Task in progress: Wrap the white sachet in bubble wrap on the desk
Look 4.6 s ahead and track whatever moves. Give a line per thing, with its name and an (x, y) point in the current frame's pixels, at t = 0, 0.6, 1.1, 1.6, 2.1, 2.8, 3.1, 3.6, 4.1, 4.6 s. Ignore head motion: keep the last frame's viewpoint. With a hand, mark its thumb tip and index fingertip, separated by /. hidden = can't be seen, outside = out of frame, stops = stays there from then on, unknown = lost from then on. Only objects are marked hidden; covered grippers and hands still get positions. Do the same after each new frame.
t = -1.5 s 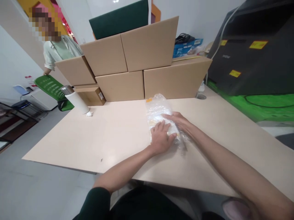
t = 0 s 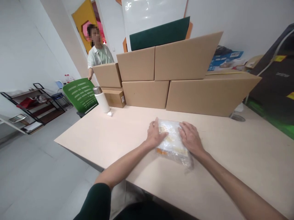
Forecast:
white sachet with yellow circles: (171, 136) (170, 137) (170, 137) (170, 136) (170, 136) (172, 136) (175, 137) (172, 130) (145, 129) (148, 133)
clear bubble wrap sheet: (173, 142) (172, 143) (171, 141) (172, 139) (171, 139) (173, 139) (177, 140) (177, 135) (162, 132) (165, 136)
left hand: (168, 133)/(158, 120) (166, 137)/(163, 125) (163, 152)/(162, 124) (166, 150)/(165, 127) (165, 147)/(165, 127) (168, 153)/(168, 129) (175, 158)/(173, 130) (171, 138)/(175, 133) (135, 125)/(134, 121) (127, 131)/(128, 131)
right hand: (180, 128)/(178, 123) (175, 137)/(177, 126) (175, 149)/(177, 127) (173, 149)/(177, 127) (175, 151)/(177, 127) (177, 149)/(180, 126) (191, 132)/(191, 129) (190, 134)/(189, 134) (204, 130)/(201, 129) (210, 130)/(208, 129)

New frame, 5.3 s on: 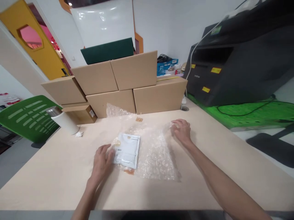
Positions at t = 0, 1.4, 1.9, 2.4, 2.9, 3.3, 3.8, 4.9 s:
white sachet with yellow circles: (127, 150) (129, 154) (110, 145) (104, 151) (102, 155) (104, 152) (102, 151) (122, 147)
clear bubble wrap sheet: (142, 145) (132, 150) (132, 150) (132, 150) (132, 150) (132, 151) (131, 150) (138, 143)
left hand: (112, 150)/(111, 146) (115, 162)/(119, 166) (86, 159)/(85, 154) (86, 163)/(85, 159) (84, 171)/(84, 172) (85, 168)/(85, 170) (84, 168)/(85, 170) (128, 151)/(127, 146)
right hand: (173, 125)/(170, 123) (135, 150)/(139, 145) (111, 143)/(119, 143) (108, 152)/(109, 152) (108, 165)/(106, 159) (101, 172)/(103, 163) (102, 168)/(97, 162) (121, 167)/(121, 170)

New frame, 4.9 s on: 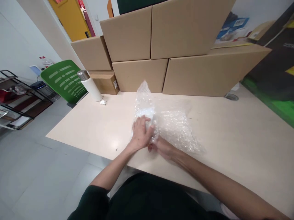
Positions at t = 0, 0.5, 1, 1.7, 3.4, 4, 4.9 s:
white sachet with yellow circles: (145, 121) (146, 124) (146, 127) (176, 122) (164, 118) (166, 120) (165, 120)
clear bubble wrap sheet: (161, 121) (161, 124) (160, 124) (174, 122) (163, 121) (164, 123) (164, 124)
left hand: (151, 126)/(149, 120) (156, 135)/(155, 126) (140, 124)/(131, 115) (189, 137)/(187, 123) unknown
right hand: (143, 138)/(142, 140) (155, 134)/(152, 133) (154, 125)/(151, 127) (186, 133)/(184, 137) (172, 110)/(176, 108) (170, 138)/(172, 112) (175, 137)/(173, 114)

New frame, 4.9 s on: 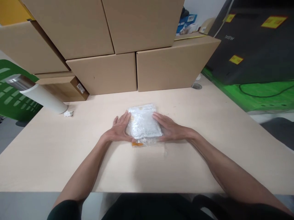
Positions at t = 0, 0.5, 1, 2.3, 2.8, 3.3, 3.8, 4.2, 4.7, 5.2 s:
white sachet with yellow circles: (144, 123) (145, 121) (144, 122) (126, 120) (135, 124) (135, 129) (135, 129) (134, 132) (106, 134) (102, 136)
clear bubble wrap sheet: (145, 126) (144, 123) (144, 123) (143, 115) (146, 121) (149, 120) (140, 122) stops
left hand: (135, 141)/(131, 112) (134, 138)/(129, 111) (140, 138)/(133, 112) (118, 124)/(102, 114) (110, 140)/(110, 139) (110, 140)/(108, 137) (93, 153)/(88, 148) (123, 136)/(119, 140) (92, 138)/(90, 142) (89, 142)/(90, 145)
right hand: (156, 141)/(151, 115) (159, 137)/(152, 115) (156, 137)/(152, 113) (178, 108)/(181, 107) unknown

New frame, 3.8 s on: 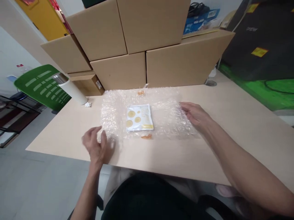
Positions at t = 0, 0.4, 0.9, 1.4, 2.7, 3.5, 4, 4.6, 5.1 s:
white sachet with yellow circles: (139, 117) (139, 119) (116, 119) (113, 121) (133, 118) (154, 114) (160, 109) (163, 122) (154, 151)
clear bubble wrap sheet: (147, 115) (147, 115) (148, 114) (146, 114) (148, 112) (157, 109) (162, 106) (162, 118) (155, 142)
left hand: (106, 132)/(102, 128) (130, 123)/(127, 127) (105, 123)/(104, 126) (103, 127)/(103, 130) (142, 124)/(141, 118) (155, 111)/(153, 101) (172, 121)/(171, 112) (157, 113)/(158, 100) (137, 111)/(152, 96)
right hand: (178, 106)/(180, 104) (171, 111)/(173, 109) (174, 114)/(179, 109) unknown

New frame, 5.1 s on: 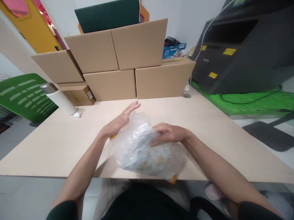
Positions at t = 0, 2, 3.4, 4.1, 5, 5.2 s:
white sachet with yellow circles: (146, 153) (146, 120) (147, 121) (147, 122) (146, 119) (145, 117)
clear bubble wrap sheet: (146, 148) (147, 125) (148, 130) (148, 128) (147, 123) (146, 118)
left hand: (130, 118)/(142, 106) (140, 121)/(136, 109) (141, 134)/(141, 114) (142, 135)/(140, 112) (142, 144)/(140, 119) (141, 130)/(137, 114)
right hand: (152, 145)/(146, 144) (152, 111)/(159, 105) (151, 133)/(147, 114) (152, 133)/(147, 115) (154, 127)/(151, 118) (151, 117)/(147, 110)

